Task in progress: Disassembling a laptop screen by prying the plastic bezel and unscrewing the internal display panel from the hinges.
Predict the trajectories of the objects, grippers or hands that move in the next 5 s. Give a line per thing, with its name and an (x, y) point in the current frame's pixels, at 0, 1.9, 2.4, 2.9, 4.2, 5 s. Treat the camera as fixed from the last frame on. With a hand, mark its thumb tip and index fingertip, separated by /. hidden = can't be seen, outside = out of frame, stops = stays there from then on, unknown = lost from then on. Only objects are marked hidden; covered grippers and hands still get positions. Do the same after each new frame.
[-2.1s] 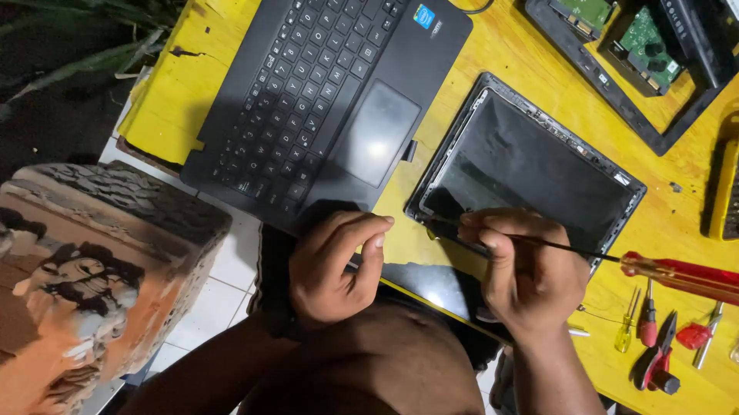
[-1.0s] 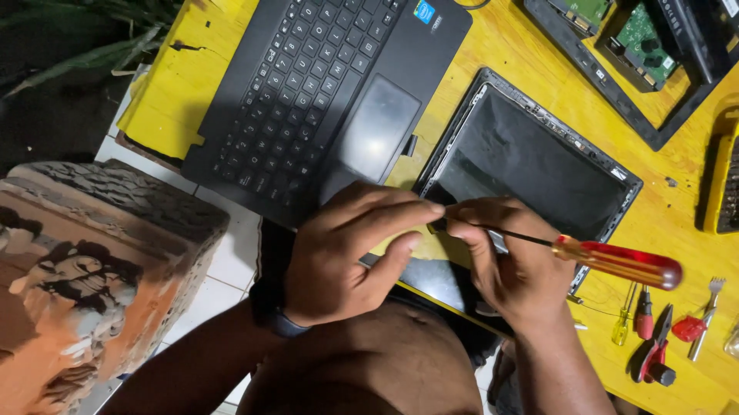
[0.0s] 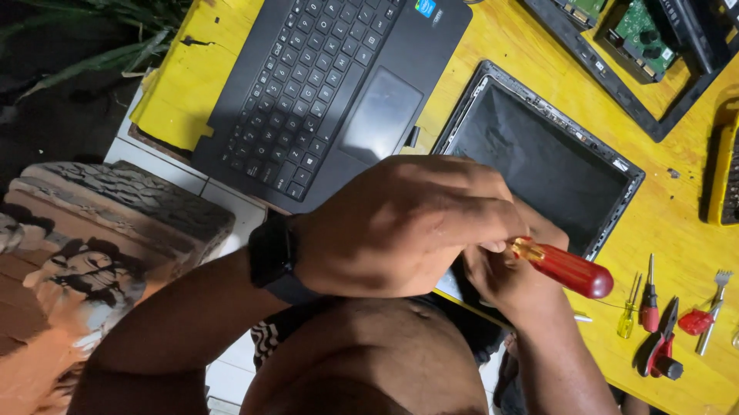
long screwdriver with red handle: (537, 255) (535, 257) (582, 303) (641, 362) (620, 340) (644, 347)
left hand: (477, 211)/(507, 238) (488, 235)/(499, 243) (486, 222)/(500, 243) (476, 216)/(482, 227) (446, 266)/(447, 260) (513, 294)/(512, 287)

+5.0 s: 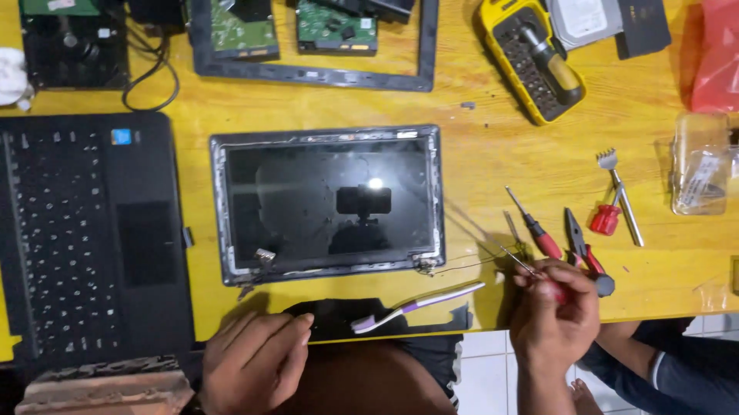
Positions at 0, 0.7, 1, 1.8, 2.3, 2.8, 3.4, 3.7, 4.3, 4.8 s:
long screwdriver with red handle: (540, 278) (544, 224) (532, 216) (530, 212) (528, 214) (531, 216) (553, 306) (540, 309) (520, 322) (453, 346)
left hand: (304, 328)/(310, 318) (460, 132)/(476, 110) (464, 129)/(471, 124) (468, 120)/(462, 131) (466, 116)/(462, 134) (478, 122)/(479, 129) (381, 268)/(376, 248) (344, 307)/(348, 285) (294, 327)/(273, 320) (258, 368)/(274, 348)
right hand: (543, 278)/(552, 275) (555, 289)/(548, 281) (548, 289)/(544, 285) (547, 283)/(549, 279) (545, 285)/(551, 279) (546, 282)/(551, 274) (642, 352)/(633, 338) (670, 338)/(667, 352) (636, 368)/(606, 364) (523, 364)/(499, 349)

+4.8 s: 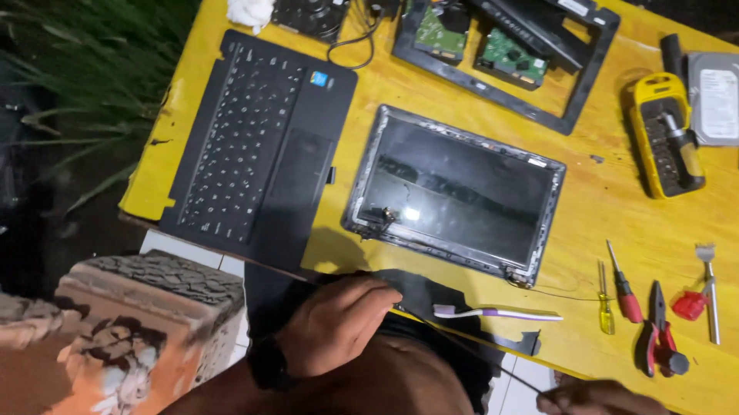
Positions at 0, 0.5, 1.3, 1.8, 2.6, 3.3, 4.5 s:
long screwdriver with red handle: (508, 372) (529, 330) (521, 297) (506, 256) (502, 251) (523, 220) (461, 210)
tiny metal screw: hidden (364, 298) (364, 275) (372, 265) (377, 263) hidden hidden
left hand: (380, 305)/(398, 294) (359, 290)/(370, 292) (343, 274)/(362, 268) (350, 270)/(363, 259) (358, 266)/(368, 255) (325, 268)/(336, 263) (324, 270)/(338, 268)
right hand: (580, 412)/(557, 390) (497, 317)/(583, 295) (390, 282)/(390, 280) (404, 263)/(406, 265) (412, 257)/(410, 260) (396, 223)/(399, 225) (352, 217)/(361, 217)

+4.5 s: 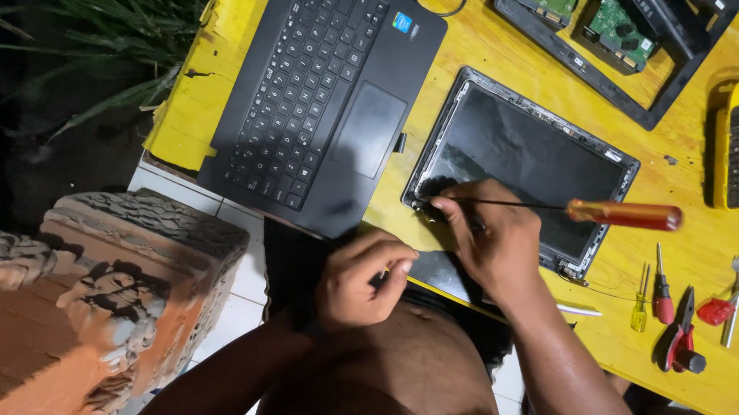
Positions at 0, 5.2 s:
long screwdriver with red handle: (572, 210) outside
left hand: (404, 257)/(421, 256) (643, 176)/(646, 189)
right hand: (432, 198)/(440, 199) outside

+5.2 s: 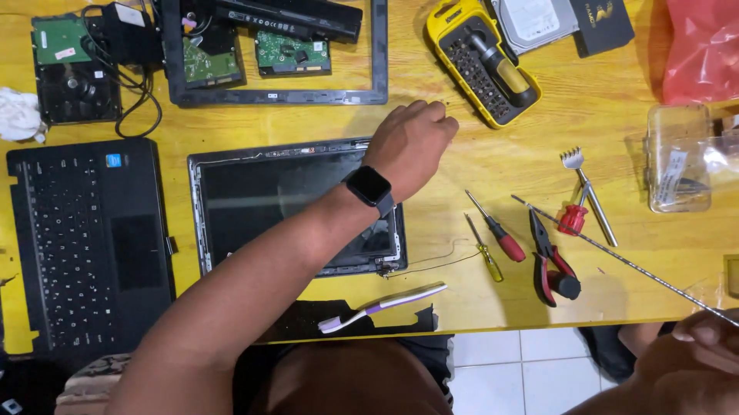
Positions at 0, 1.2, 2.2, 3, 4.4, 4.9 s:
long screwdriver with red handle: (647, 273) (507, 346) (459, 384) (388, 362) (401, 300) (406, 300)
tiny metal screw: hidden (328, 279) (291, 318) (327, 311) (316, 302) (313, 303)
left hand: (427, 135)/(440, 144) (312, 282)/(319, 277) (271, 312)/(278, 312) (317, 309)/(320, 310) (295, 304)/(304, 302) (289, 304)/(309, 302)
right hand: (738, 355)/(709, 330) (591, 393)/(588, 363) outside/(523, 407) (366, 358)/(368, 349) (354, 305)/(363, 298) (348, 305)/(355, 301)

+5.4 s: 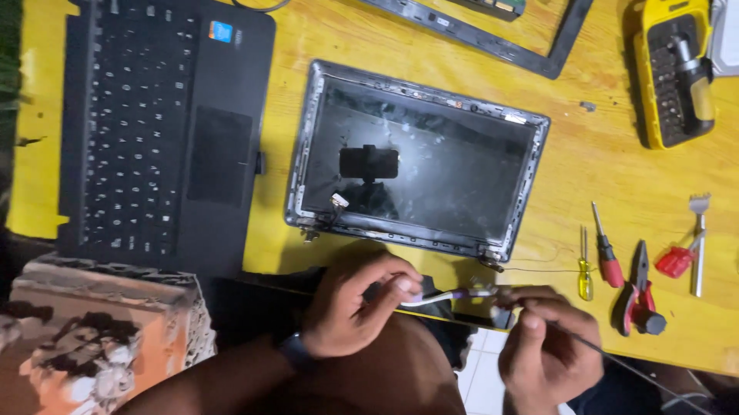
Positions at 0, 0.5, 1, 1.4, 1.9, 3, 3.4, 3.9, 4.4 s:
long screwdriver with red handle: (600, 349) (640, 351) (628, 353) (613, 343) (632, 330) (636, 335) (647, 322) (656, 342) (689, 382)
left hand: (406, 282)/(417, 281) (401, 281)/(410, 280) (402, 282)/(407, 281) (455, 289)/(481, 270) (527, 270)/(545, 305) (518, 267)/(545, 281) (454, 260)/(502, 256) (388, 285)/(406, 280) (402, 289)/(407, 285)
right hand: (530, 313)/(532, 307) (518, 273)/(519, 269) (508, 270)/(511, 269) (492, 265)/(503, 267) (583, 312)/(601, 288) (554, 295)/(569, 295) (580, 292)/(559, 292) (697, 361)/(703, 358) (658, 346)/(659, 357)

